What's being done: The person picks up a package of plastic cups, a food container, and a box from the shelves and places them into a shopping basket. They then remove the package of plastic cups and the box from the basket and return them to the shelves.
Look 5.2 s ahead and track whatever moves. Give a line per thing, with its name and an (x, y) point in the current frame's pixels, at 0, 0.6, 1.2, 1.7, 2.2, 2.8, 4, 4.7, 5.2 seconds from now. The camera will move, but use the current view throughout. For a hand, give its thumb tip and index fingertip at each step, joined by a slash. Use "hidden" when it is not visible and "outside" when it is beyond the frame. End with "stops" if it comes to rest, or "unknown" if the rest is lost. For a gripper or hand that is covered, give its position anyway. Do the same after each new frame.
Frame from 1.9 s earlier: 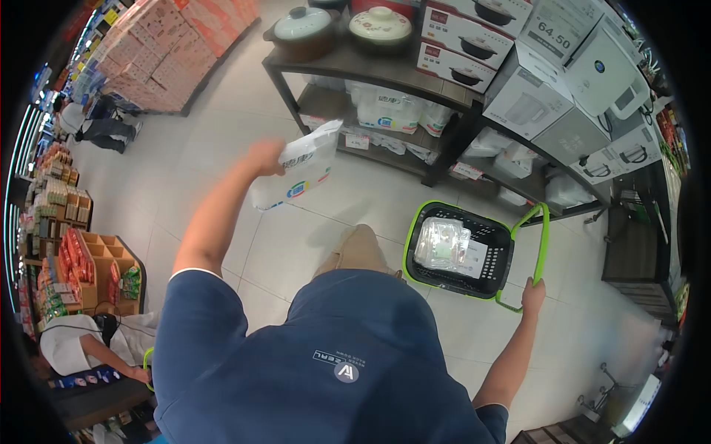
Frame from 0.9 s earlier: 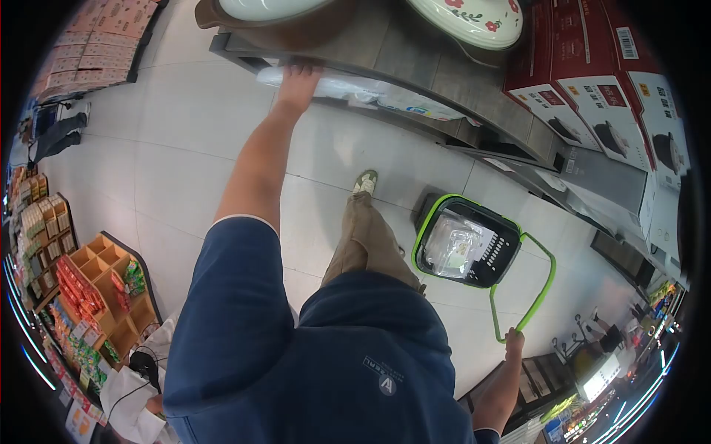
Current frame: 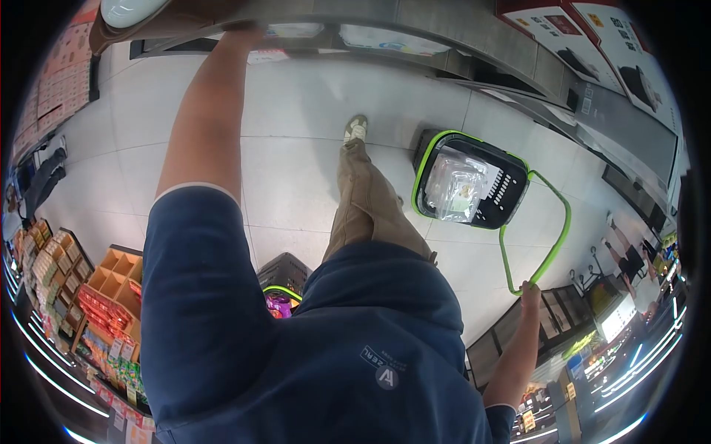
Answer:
black shopping basket with green handle: (471, 181) (485, 216) (503, 249) (502, 220) (498, 214) (496, 224) (500, 203) (511, 207) (515, 204)
clear container pack with green label: (458, 186) (458, 186) (458, 186) (453, 188) (453, 192) (455, 199) (489, 202) (470, 186) (480, 198)
left hand: (263, 26)/(255, 13) (355, 240)/(350, 231) (404, 236)/(399, 230) (453, 188)/(442, 176) (456, 188)/(451, 174) (445, 203)/(441, 192) (494, 197)/(493, 183) (485, 179)/(486, 164) (497, 196)/(499, 183)
right hand: (526, 281)/(524, 287) (544, 285)/(540, 286) (545, 289)/(542, 292) (545, 285)/(542, 292) (548, 285)/(545, 295) (549, 285)/(546, 294) (551, 287)/(547, 295) stops

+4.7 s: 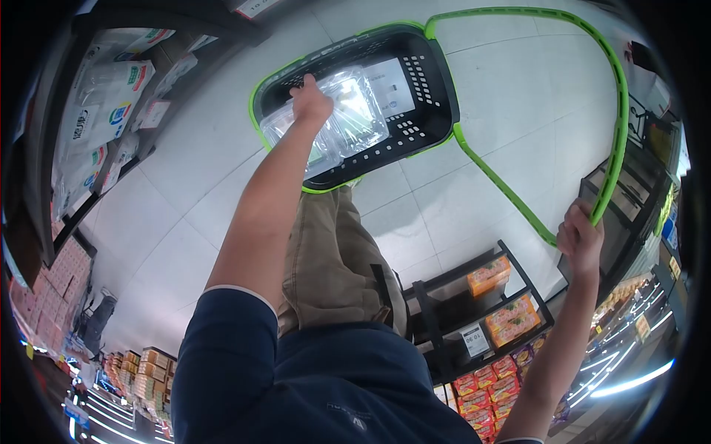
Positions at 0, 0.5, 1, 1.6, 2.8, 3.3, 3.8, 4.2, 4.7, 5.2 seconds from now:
black shopping basket with green handle: (354, 108) (355, 98) (381, 94) (418, 90) (370, 96) (367, 84) (369, 83) (432, 83) (563, 226) (600, 187)
clear container pack with green label: (353, 113) (378, 118) (393, 106) (383, 104) stops
clear container pack with green label: (291, 139) (291, 139) (291, 139) (300, 137) (408, 103) stops
container pack with red food label: (344, 106) (344, 106) (344, 106) (344, 106) (346, 110) (354, 125) (354, 125) (363, 127) (357, 142) (394, 169)
left hand: (326, 98)/(313, 80) (361, 104)/(347, 85) (390, 98)/(379, 81) (337, 134)/(315, 142) (358, 94)/(349, 81) (347, 117)/(338, 93) (348, 131)/(342, 97) (361, 139)/(345, 102) (337, 167)/(312, 148) (385, 227)/(378, 224)
right hand: (577, 203)/(577, 224) (577, 202)/(579, 222) (595, 183)/(602, 199) (602, 178)/(610, 191) (598, 191)/(599, 208) (592, 199)/(597, 213) (591, 202)/(596, 217) (592, 203)/(595, 220) (615, 198)/(597, 205) (630, 156)/(621, 161)

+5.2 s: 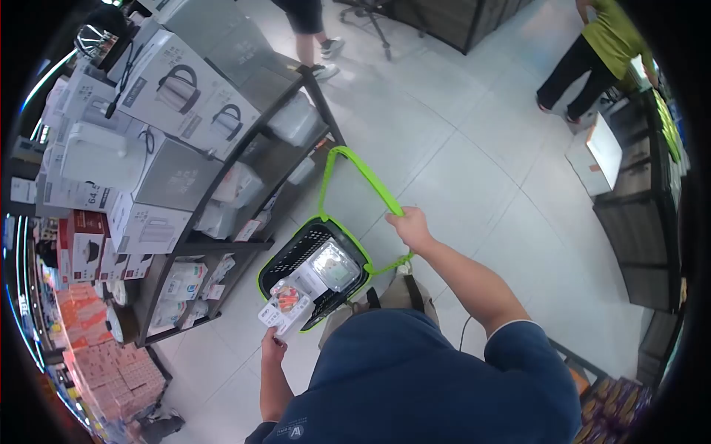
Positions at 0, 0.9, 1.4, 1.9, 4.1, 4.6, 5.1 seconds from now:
black shopping basket with green handle: (314, 274) (385, 209) (384, 189) (354, 180) (408, 163) (440, 170) (407, 205)
container pack with red food label: (284, 307) (290, 267) (283, 221) (273, 170) (263, 154) stops
left hand: (275, 330)/(277, 331) (279, 285)/(283, 284) (276, 238)/(279, 238) (274, 183)/(275, 191) (321, 287)/(323, 289) (366, 282)/(364, 283) (359, 314)/(355, 311)
right hand: (390, 217)/(397, 225) (457, 154)/(467, 162) (434, 176)/(440, 176) (424, 194)/(432, 193) (462, 107)/(466, 110) (470, 109)/(470, 116) (470, 139)/(472, 146)

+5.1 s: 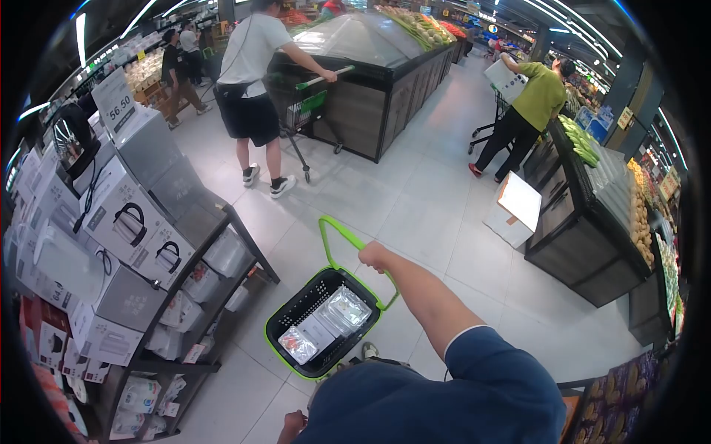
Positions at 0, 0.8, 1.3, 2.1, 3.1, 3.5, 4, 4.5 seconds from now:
black shopping basket with green handle: (322, 323) (291, 333) (287, 329) (291, 314) (293, 322) (290, 324) stops
container pack with red food label: (298, 345) (298, 345) (298, 345) (294, 352) (309, 356) (273, 329) (201, 286) (204, 286)
left hand: (308, 419)/(304, 417) (287, 407)/(289, 413) (279, 395)/(281, 397) (290, 346)/(282, 337) (299, 350)/(290, 340) (254, 334)/(253, 340) (187, 291)/(189, 293) (180, 292)/(179, 289)
right hand: (367, 258)/(369, 263) (366, 271)/(370, 274) (365, 269)/(368, 266) (370, 271)/(373, 270) (377, 268)/(379, 267) (377, 269)/(379, 269) (378, 274)/(379, 275) (379, 279)/(380, 280)

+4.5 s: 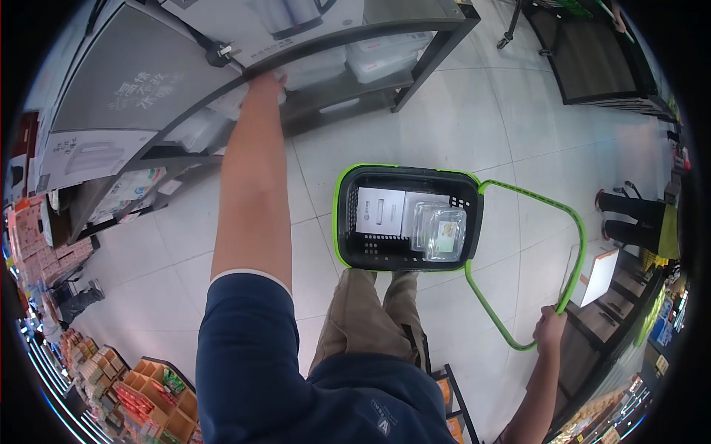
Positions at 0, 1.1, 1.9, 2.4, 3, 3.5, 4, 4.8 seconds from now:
black shopping basket with green handle: (408, 218) (430, 265) (477, 334) (422, 323) (402, 284) (412, 262) (418, 256) (383, 267)
left hand: (265, 61)/(266, 55) (336, 363)/(331, 365) (371, 371)/(365, 365) (373, 386)/(370, 381) (360, 398)/(359, 396) (369, 384)/(367, 380) (388, 374)/(385, 372) (368, 376)/(365, 374)
right hand: (547, 309)/(549, 317) (563, 295)/(563, 299) (565, 343)/(560, 336) (566, 322)/(565, 310) (557, 300)/(559, 266) (588, 248)/(590, 250) (585, 250)/(586, 251) (584, 243)/(588, 236)

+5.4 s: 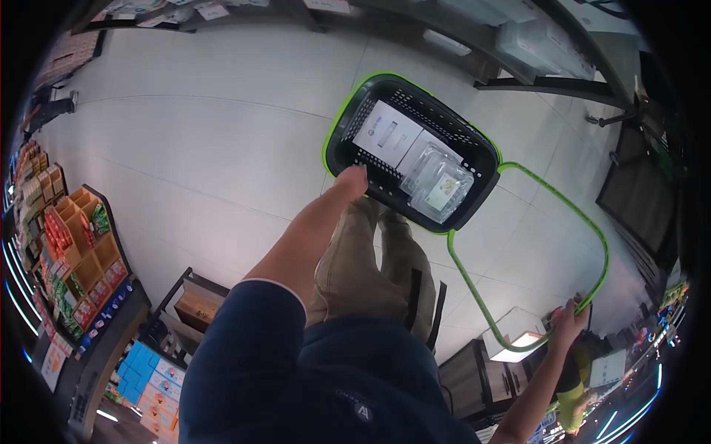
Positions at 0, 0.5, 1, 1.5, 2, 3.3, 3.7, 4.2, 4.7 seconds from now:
black shopping basket with green handle: (412, 153) (413, 150) (421, 145) (415, 153) (444, 155) (507, 297) (508, 283) (526, 241) (518, 226)
left hand: (365, 178)/(363, 177) (390, 142)/(383, 135) (386, 130)/(384, 128) (391, 131)/(386, 131) (400, 132)/(393, 134) unknown
right hand: (574, 300)/(575, 299) (567, 313)/(574, 311) (560, 310)/(565, 311) (560, 318)/(565, 318) (558, 322)/(560, 320) (565, 318)/(568, 317) (559, 321)/(563, 321) (558, 322)/(563, 322) (561, 311)/(568, 310)

